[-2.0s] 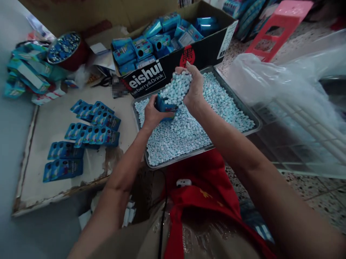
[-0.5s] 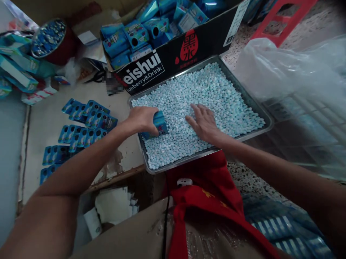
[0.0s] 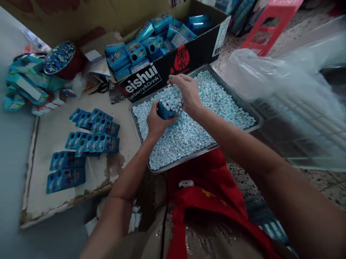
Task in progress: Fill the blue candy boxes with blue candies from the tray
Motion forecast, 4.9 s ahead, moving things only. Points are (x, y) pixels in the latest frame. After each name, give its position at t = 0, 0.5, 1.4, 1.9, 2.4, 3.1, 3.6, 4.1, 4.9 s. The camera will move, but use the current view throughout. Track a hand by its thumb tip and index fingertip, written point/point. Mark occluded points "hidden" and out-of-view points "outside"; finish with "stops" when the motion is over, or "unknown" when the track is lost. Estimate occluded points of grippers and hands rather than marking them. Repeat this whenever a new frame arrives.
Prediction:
bunch of blue candy boxes: (168, 110) (165, 105) (151, 111) (157, 108) (165, 104) (163, 109) (116, 161) (79, 171) (71, 169)
left hand: (176, 118)/(162, 102) (175, 112)/(159, 96) (153, 120)/(151, 103) unknown
right hand: (172, 67)/(167, 86) (162, 48)/(155, 77) (159, 94)/(163, 94) (172, 55)/(167, 80) (182, 50)/(177, 76) (194, 99)/(194, 101) (197, 104)/(191, 104) (194, 104)/(196, 106) (144, 58)/(149, 45)

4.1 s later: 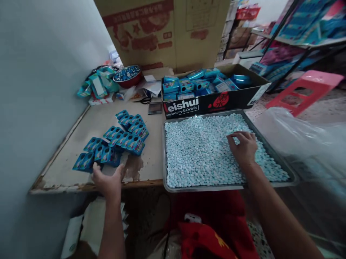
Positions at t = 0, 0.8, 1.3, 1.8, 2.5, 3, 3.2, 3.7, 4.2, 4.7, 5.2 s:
bunch of blue candy boxes: hidden (190, 83) (199, 83) (210, 137) (201, 162) (188, 154) (170, 139) (175, 128) (189, 134) (201, 138) (200, 129)
left hand: (122, 160)/(99, 158) (182, 88)/(185, 79) unknown
right hand: (228, 136)/(228, 139) (192, 88)/(199, 80) (200, 92)/(198, 73) (219, 154)/(209, 116) (206, 178)/(198, 140) (191, 167)/(180, 140) (193, 118)/(192, 114) (182, 126)/(184, 123) (223, 124)/(220, 121) (213, 123)/(209, 125) (230, 95)/(210, 104)

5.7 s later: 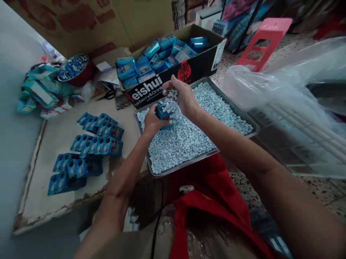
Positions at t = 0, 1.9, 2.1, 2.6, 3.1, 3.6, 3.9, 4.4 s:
bunch of blue candy boxes: (165, 114) (167, 113) (166, 115) (153, 116) (166, 114) (162, 113) (158, 115) (158, 120)
left hand: (171, 122)/(160, 107) (177, 123)/(160, 107) (177, 123)/(161, 109) (156, 128)/(147, 112) (167, 124)/(164, 108) (173, 118)/(158, 106) (163, 125)/(152, 112) (168, 130)/(155, 117)
right hand: (170, 67)/(164, 88) (172, 60)/(159, 85) (181, 63)/(167, 84) (183, 94)/(183, 98) (167, 97)/(165, 103) (190, 99)/(189, 99) (191, 107)/(189, 104) (190, 108)/(189, 105)

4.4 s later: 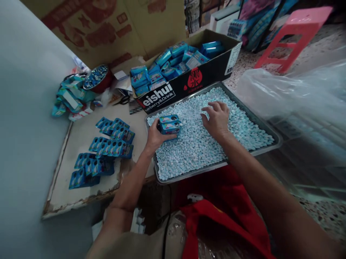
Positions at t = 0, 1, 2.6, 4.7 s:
bunch of blue candy boxes: (169, 125) (130, 112) hidden (134, 113)
bunch of blue candy boxes: hidden hidden (146, 71) (163, 134)
left hand: (179, 136)/(166, 122) (137, 107)/(127, 98) (120, 60)/(139, 72) (165, 145)/(163, 126)
right hand: (204, 114)/(202, 111) (194, 87)/(194, 86) (151, 56)/(155, 47) (185, 117)/(185, 119)

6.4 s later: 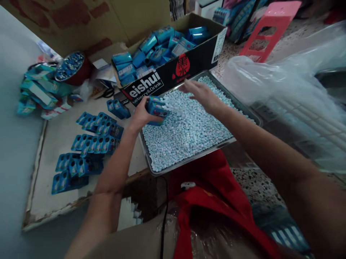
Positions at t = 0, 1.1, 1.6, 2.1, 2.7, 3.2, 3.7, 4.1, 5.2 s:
bunch of blue candy boxes: (157, 111) (172, 107) (164, 109) (155, 118) (169, 109) (160, 113) (151, 122) (114, 170) (108, 157)
left hand: (163, 120)/(153, 101) (182, 116)/(165, 101) (173, 117)/(157, 103) (160, 124)/(154, 109) (179, 116)/(163, 102) (168, 122)/(153, 108) (162, 129)/(144, 119) (122, 170)/(100, 178) (142, 77)/(137, 74)
right hand: (181, 80)/(174, 90) (175, 54)/(169, 79) (192, 83)/(187, 96) (163, 101)/(163, 105) (157, 77)/(165, 91) (182, 93)/(183, 99) (188, 102)/(187, 104) (183, 106)/(181, 108) (150, 67)/(155, 56)

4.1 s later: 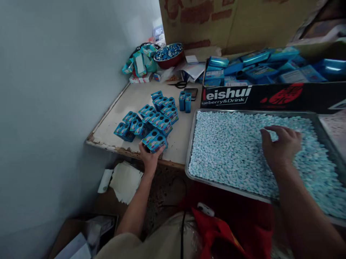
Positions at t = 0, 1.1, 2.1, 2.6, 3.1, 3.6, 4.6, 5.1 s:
bunch of blue candy boxes: (154, 141) (155, 129) stops
bunch of blue candy boxes: hidden (235, 75) (222, 132) (228, 147) (235, 147) (237, 151) (220, 141) (203, 142)
left hand: (164, 146)/(147, 140) (232, 81)/(227, 75) (205, 127)/(223, 129) (210, 137)/(224, 140) (214, 138)/(217, 138) unknown
right hand: (262, 130)/(257, 130) (241, 74)/(256, 66) (234, 148)/(243, 116) (242, 149)/(253, 137) (262, 153)/(263, 153) (245, 159)/(247, 160) (224, 158)/(228, 157) (299, 163)/(318, 157)

